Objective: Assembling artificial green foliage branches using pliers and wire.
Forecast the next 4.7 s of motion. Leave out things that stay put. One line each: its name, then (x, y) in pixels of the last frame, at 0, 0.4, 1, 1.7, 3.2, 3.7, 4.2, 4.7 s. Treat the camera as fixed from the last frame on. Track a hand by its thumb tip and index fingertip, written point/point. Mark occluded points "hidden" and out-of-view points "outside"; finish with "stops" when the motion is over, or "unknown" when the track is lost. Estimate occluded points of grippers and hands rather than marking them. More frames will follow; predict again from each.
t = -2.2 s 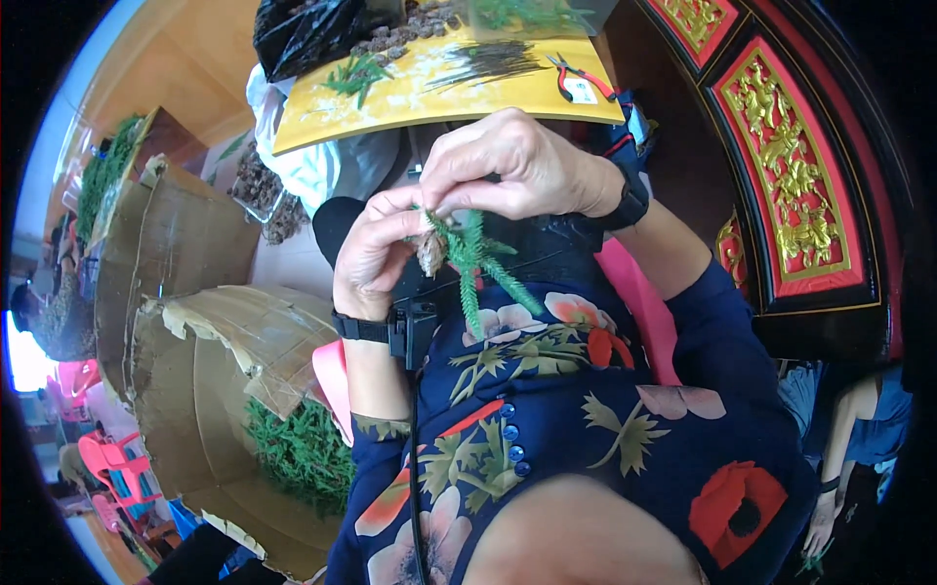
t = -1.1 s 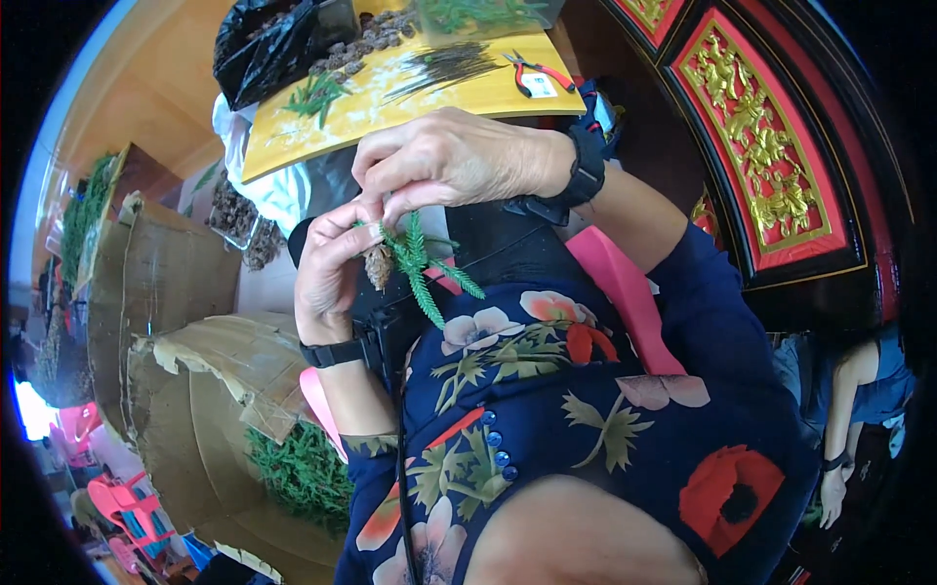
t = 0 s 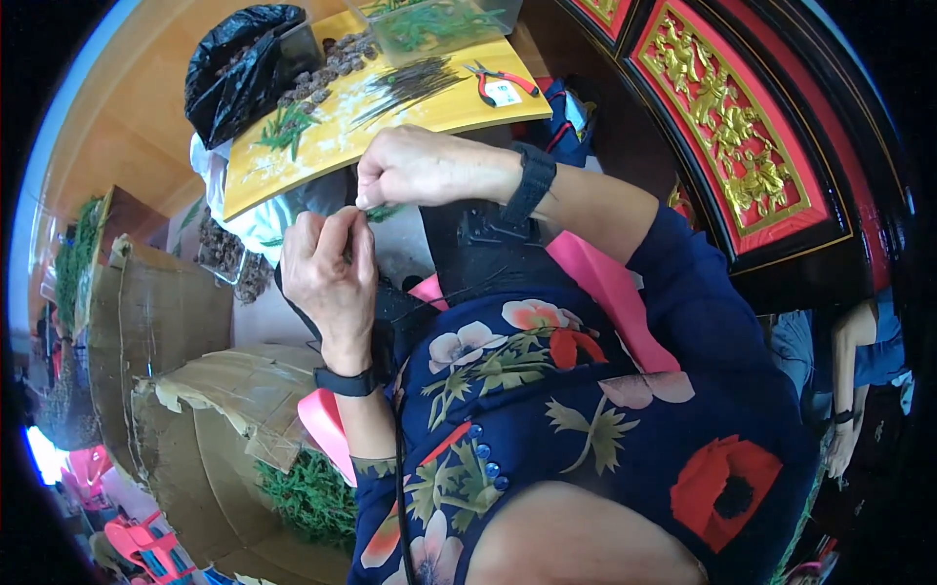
green sprig with pine cone attached: (376, 215) (353, 216) (345, 228) (354, 226) (333, 232) (336, 222) (334, 236) (332, 233)
red and black needle-nose pliers: (495, 80) (486, 80) (470, 77) (349, 167) (354, 200) (356, 192) (352, 199) (350, 205)
left hand: (357, 222)/(353, 216) (334, 211)/(338, 210) (314, 217)/(316, 211) (327, 217)/(329, 211) (310, 216)/(311, 217) (309, 215)/(308, 207) (301, 220)/(303, 213) (295, 222)/(297, 215)
right hand: (369, 201)/(375, 195) (469, 107)/(494, 79) (470, 91)/(481, 89) (352, 207)/(354, 198) (375, 209)/(384, 185) (374, 204)/(383, 179) (372, 212)/(385, 180) (371, 217)/(387, 190)

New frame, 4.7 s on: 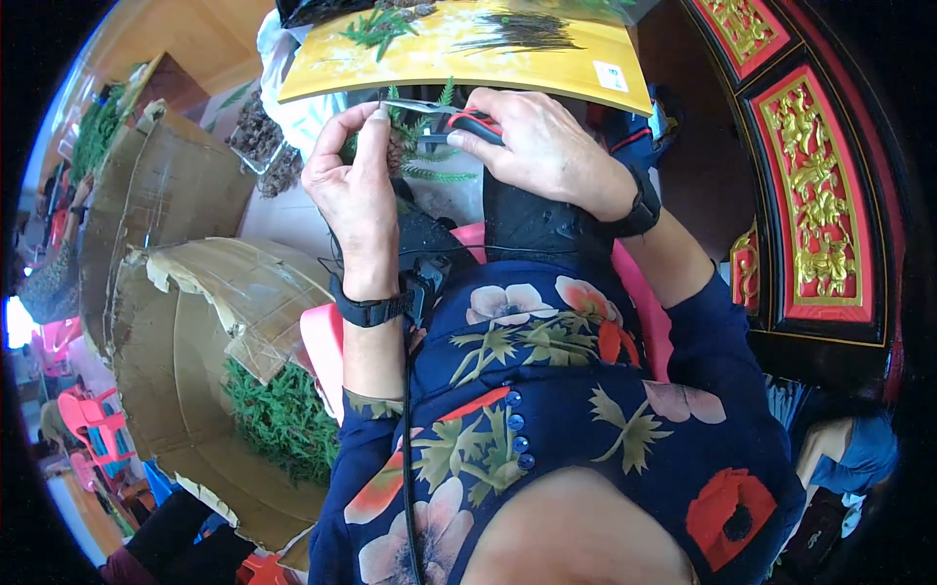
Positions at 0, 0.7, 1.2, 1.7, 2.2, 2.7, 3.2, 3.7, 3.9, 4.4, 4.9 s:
green sprig with pine cone attached: (414, 140) (429, 186) (418, 141) (414, 148) (416, 141) (409, 142) (406, 148) (421, 160) (413, 164) (404, 147) (414, 149)
red and black needle-nose pliers: (457, 116) (463, 108) (470, 85) (459, 118) (459, 115) (450, 116) (448, 116) (447, 102) (429, 101) (431, 100) (444, 114)
left hand: (377, 115)/(381, 109) (399, 130)/(409, 117) (396, 120)/(401, 117) (383, 113)/(389, 108) (387, 113)/(390, 106) (383, 115)/(387, 110) (380, 117)/(383, 111) (387, 120)/(397, 118) (385, 128)/(392, 124) (374, 120)/(376, 109) (387, 119)/(389, 111)
right hand: (459, 140)/(482, 119) (472, 129)/(471, 103) (461, 117)/(475, 105) (466, 140)/(487, 128) (462, 138)/(481, 124) (456, 139)/(474, 124) (454, 138)/(475, 121) (466, 110)/(477, 90) (455, 87)/(451, 57) (471, 116)/(471, 95) (473, 141)/(485, 129)

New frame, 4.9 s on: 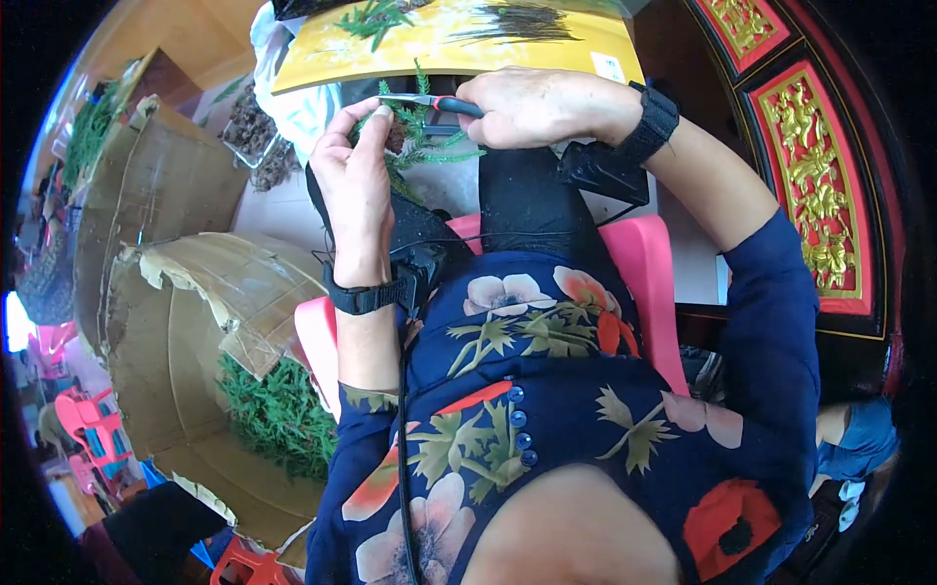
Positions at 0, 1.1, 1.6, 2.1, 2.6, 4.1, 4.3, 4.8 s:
green sprig with pine cone attached: (410, 137) (409, 148) (403, 147) (407, 131) (404, 114) hidden hidden hidden
red and black needle-nose pliers: (441, 102) (439, 113) (435, 108) (440, 105) (441, 94) (615, 49) stops
left hand: (382, 108)/(384, 99) (381, 114)/(387, 105) (374, 113)/(384, 106) (402, 119)/(392, 106) (407, 119)/(375, 96) (437, 123)/(406, 100) stops
right hand: (470, 130)/(482, 118) (461, 145)/(481, 127) (449, 139)/(475, 125) (463, 132)/(484, 122) (459, 117)/(483, 110) (534, 43)/(534, 28) (488, 53)/(480, 42) (467, 67)/(461, 56)

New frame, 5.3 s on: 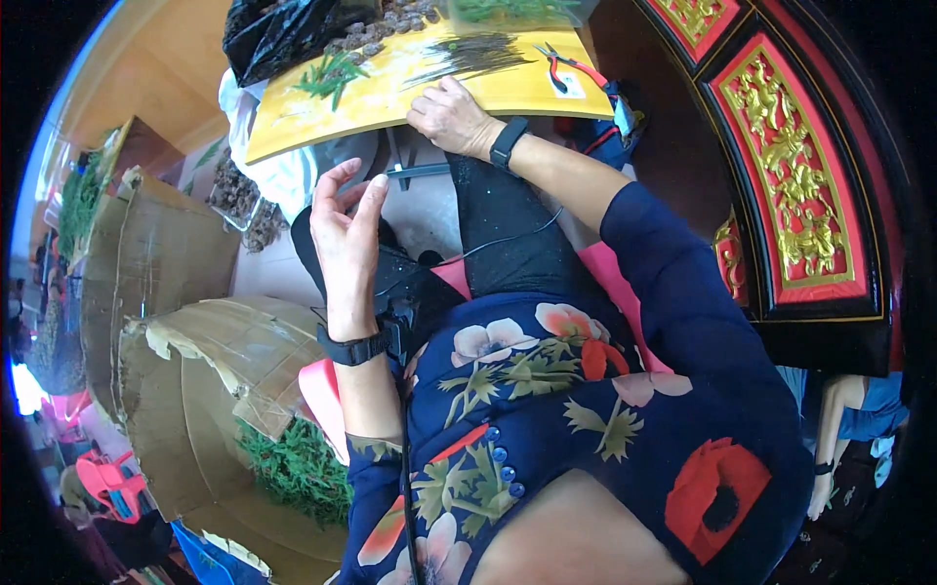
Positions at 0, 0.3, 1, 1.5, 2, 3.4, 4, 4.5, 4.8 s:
thin brown wire: hidden hidden (423, 81) (407, 61) (375, 96) (365, 186) stops
small brown pine cone: hidden hidden hidden (339, 46) (322, 140) (331, 176) stops
left hand: (382, 180)/(358, 166) (354, 157)/(334, 148) (358, 70)/(344, 57) (344, 46)/(337, 40) (333, 139)/(326, 118) (340, 192)/(328, 162) (340, 190)/(330, 160) (338, 192)/(321, 160) (344, 191)/(323, 165)
right hand: (421, 124)/(419, 118) (412, 86)/(412, 82) (433, 82)/(436, 77) (424, 73)/(424, 72) (405, 104)/(397, 102) (403, 176)/(390, 165) stops

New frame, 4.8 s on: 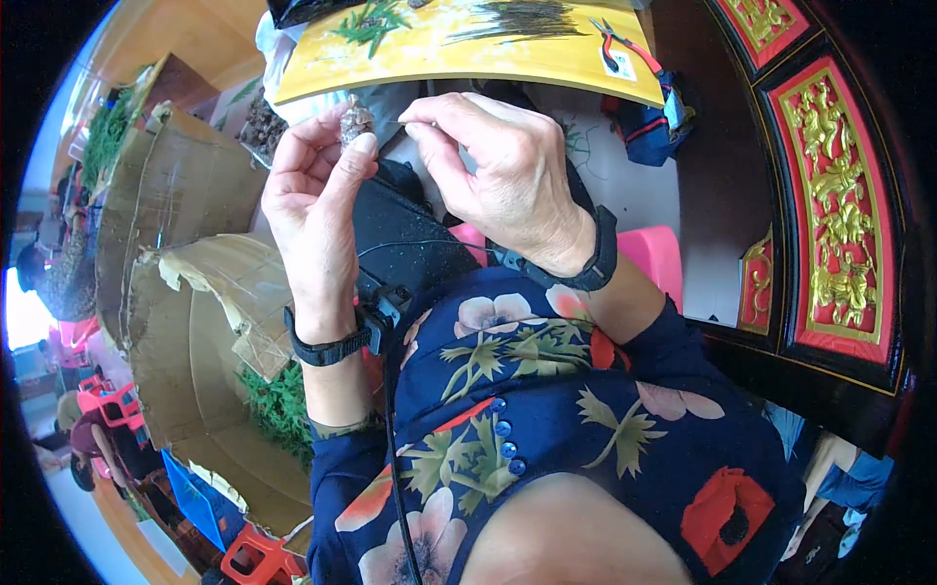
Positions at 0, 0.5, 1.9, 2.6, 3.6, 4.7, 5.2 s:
thin brown wire: (392, 136) (386, 138) (398, 126) (397, 119) (396, 125) (422, 126) (405, 132)
small brown pine cone: (357, 124) (379, 135) (389, 143) (393, 138) (386, 144) (419, 159) (399, 159)
left hand: (365, 138)/(348, 110) (354, 133)/(362, 113) (353, 136)/(380, 115) (351, 132)/(391, 109) (366, 140)/(368, 95) (405, 152)/(415, 131) (386, 145)/(400, 152)
right hand: (432, 131)/(423, 117) (427, 134)/(422, 125) (437, 115)/(431, 114) (447, 108)/(445, 103) (414, 127)/(398, 108) (421, 135)/(414, 134) (427, 126)/(412, 115)

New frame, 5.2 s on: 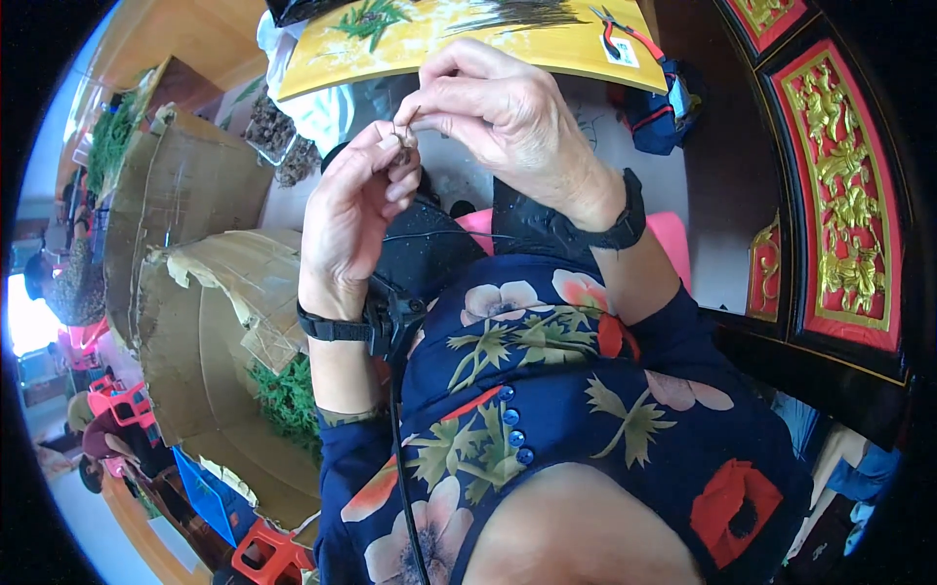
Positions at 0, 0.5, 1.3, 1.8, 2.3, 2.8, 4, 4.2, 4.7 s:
thin brown wire: (407, 124) (406, 141) (419, 126) (416, 136) (404, 120) (402, 128) (447, 141) (455, 119) hidden
small brown pine cone: (401, 151) (406, 158) (387, 146) (416, 153) (398, 136) (392, 145) (434, 157) (442, 135) (413, 103)
green artificial fir sprig: (372, 19) (372, 19) (372, 19) (372, 19) (372, 19) (372, 19) outside outside (383, 51)
left hand: (388, 137)/(403, 144) (395, 147)/(411, 148) (402, 136)/(403, 137) (404, 142)/(419, 146) (395, 129)/(403, 130) (411, 133)/(409, 131) outside (316, 5)/(318, 4) (356, 97)/(373, 76)
right hand: (428, 117)/(413, 107) (430, 121)/(406, 121) (437, 102)/(423, 90) (428, 130)/(415, 122) (417, 117)/(411, 110) (417, 117)/(413, 119) (450, 134)/(447, 140) (459, 111)/(455, 119) (428, 67)/(429, 66)

